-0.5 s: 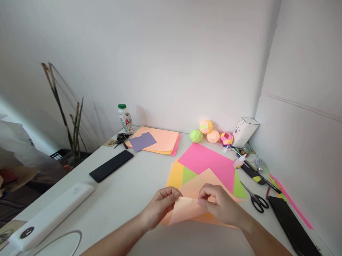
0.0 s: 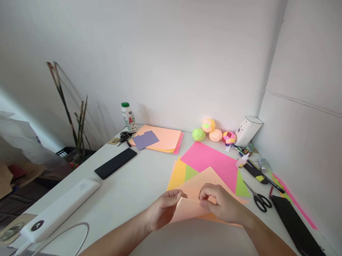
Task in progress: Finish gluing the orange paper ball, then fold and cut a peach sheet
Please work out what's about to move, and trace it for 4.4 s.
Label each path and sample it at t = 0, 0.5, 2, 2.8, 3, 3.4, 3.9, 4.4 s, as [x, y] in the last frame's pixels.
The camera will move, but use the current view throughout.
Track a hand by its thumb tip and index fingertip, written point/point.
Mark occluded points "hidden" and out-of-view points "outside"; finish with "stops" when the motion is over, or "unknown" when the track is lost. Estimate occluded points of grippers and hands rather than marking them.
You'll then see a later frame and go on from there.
peach paper sheet: [202, 193] [203, 191] [210, 192] [207, 190] [203, 189] [201, 190] [208, 205] [214, 207]
left hand: [183, 194]/[183, 204] [182, 194]/[182, 200] [188, 203]/[181, 209] [182, 191]/[176, 202] [179, 185]/[174, 196] [180, 185]/[176, 195] [188, 195]/[189, 203] [187, 219]/[184, 222]
right hand: [201, 201]/[204, 206] [202, 199]/[205, 205] [192, 211]/[194, 210] [196, 209]/[198, 207] [202, 206]/[205, 204] [215, 215]/[209, 199] [213, 219]/[220, 231] [228, 241]/[220, 227]

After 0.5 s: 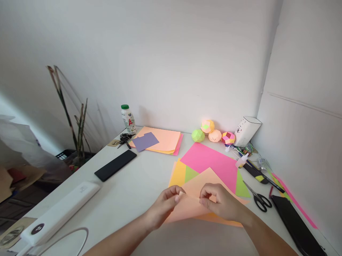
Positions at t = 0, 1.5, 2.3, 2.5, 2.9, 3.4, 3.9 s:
peach paper sheet: [202, 192] [209, 192] [206, 190] [202, 189] [200, 191] [208, 206] [213, 208]
left hand: [182, 194]/[182, 201] [188, 204]/[181, 210] [182, 192]/[176, 203] [179, 186]/[174, 197] [180, 186]/[176, 196] [187, 195]/[188, 204] [187, 220]/[184, 223]
right hand: [201, 199]/[204, 205] [192, 212]/[193, 211] [196, 209]/[198, 208] [202, 206]/[204, 205] [215, 215]/[209, 200] [213, 219]/[220, 231] [228, 241]/[220, 228]

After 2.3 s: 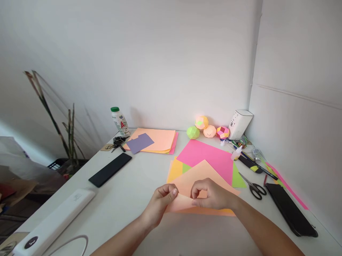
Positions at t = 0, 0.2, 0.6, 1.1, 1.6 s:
peach paper sheet: [202, 185] [198, 184] [196, 186] [205, 200] [210, 201]
left hand: [178, 189]/[173, 200] [174, 183]/[171, 194] [175, 183]/[173, 193] [183, 192]/[185, 200] [184, 215]/[181, 219]
right hand: [193, 204]/[195, 203] [199, 200]/[201, 199] [211, 208]/[206, 194] [210, 212]/[218, 222] [226, 231]/[218, 219]

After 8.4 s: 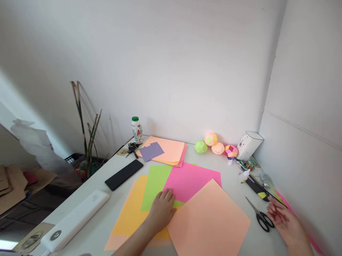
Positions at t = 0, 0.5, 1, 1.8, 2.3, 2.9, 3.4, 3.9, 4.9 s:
bunch of pink, green and yellow sheets: [171, 192] [161, 205] [156, 208] [161, 206] [163, 208] [167, 209] [161, 194] [200, 217] [196, 207]
thin red pen: [278, 212] [240, 233] [238, 240] [238, 242] [237, 239] [237, 239] [237, 238] [241, 231] [250, 213]
left hand: [176, 207]/[176, 195] outside/[158, 240] [129, 218]/[114, 221] [145, 210]/[127, 213] [145, 209]/[130, 206] [153, 209]/[149, 212] [141, 205]/[138, 209] [153, 237]/[160, 215] [166, 203]/[171, 202]
right hand: [274, 206]/[269, 199] [231, 226]/[225, 221] [234, 239]/[226, 225] [233, 238]/[225, 224] [234, 237]/[226, 223] [233, 234]/[226, 222] [232, 234]/[226, 221] [230, 188]/[238, 173] [238, 202]/[238, 199]

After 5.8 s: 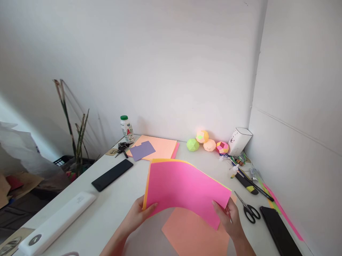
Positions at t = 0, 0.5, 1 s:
right hand: [215, 203]/[213, 194] [207, 204]/[205, 200] [207, 203]/[207, 209]

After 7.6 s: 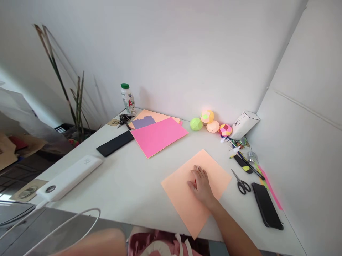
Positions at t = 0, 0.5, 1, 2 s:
peach paper sheet: [196, 190] [192, 197] [197, 189] [194, 194]
thin red pen: [196, 181] [201, 209] [212, 212] [216, 229]
right hand: [190, 181]/[190, 173] [199, 214]/[191, 200] [204, 208]/[204, 215] [203, 250]/[199, 216]

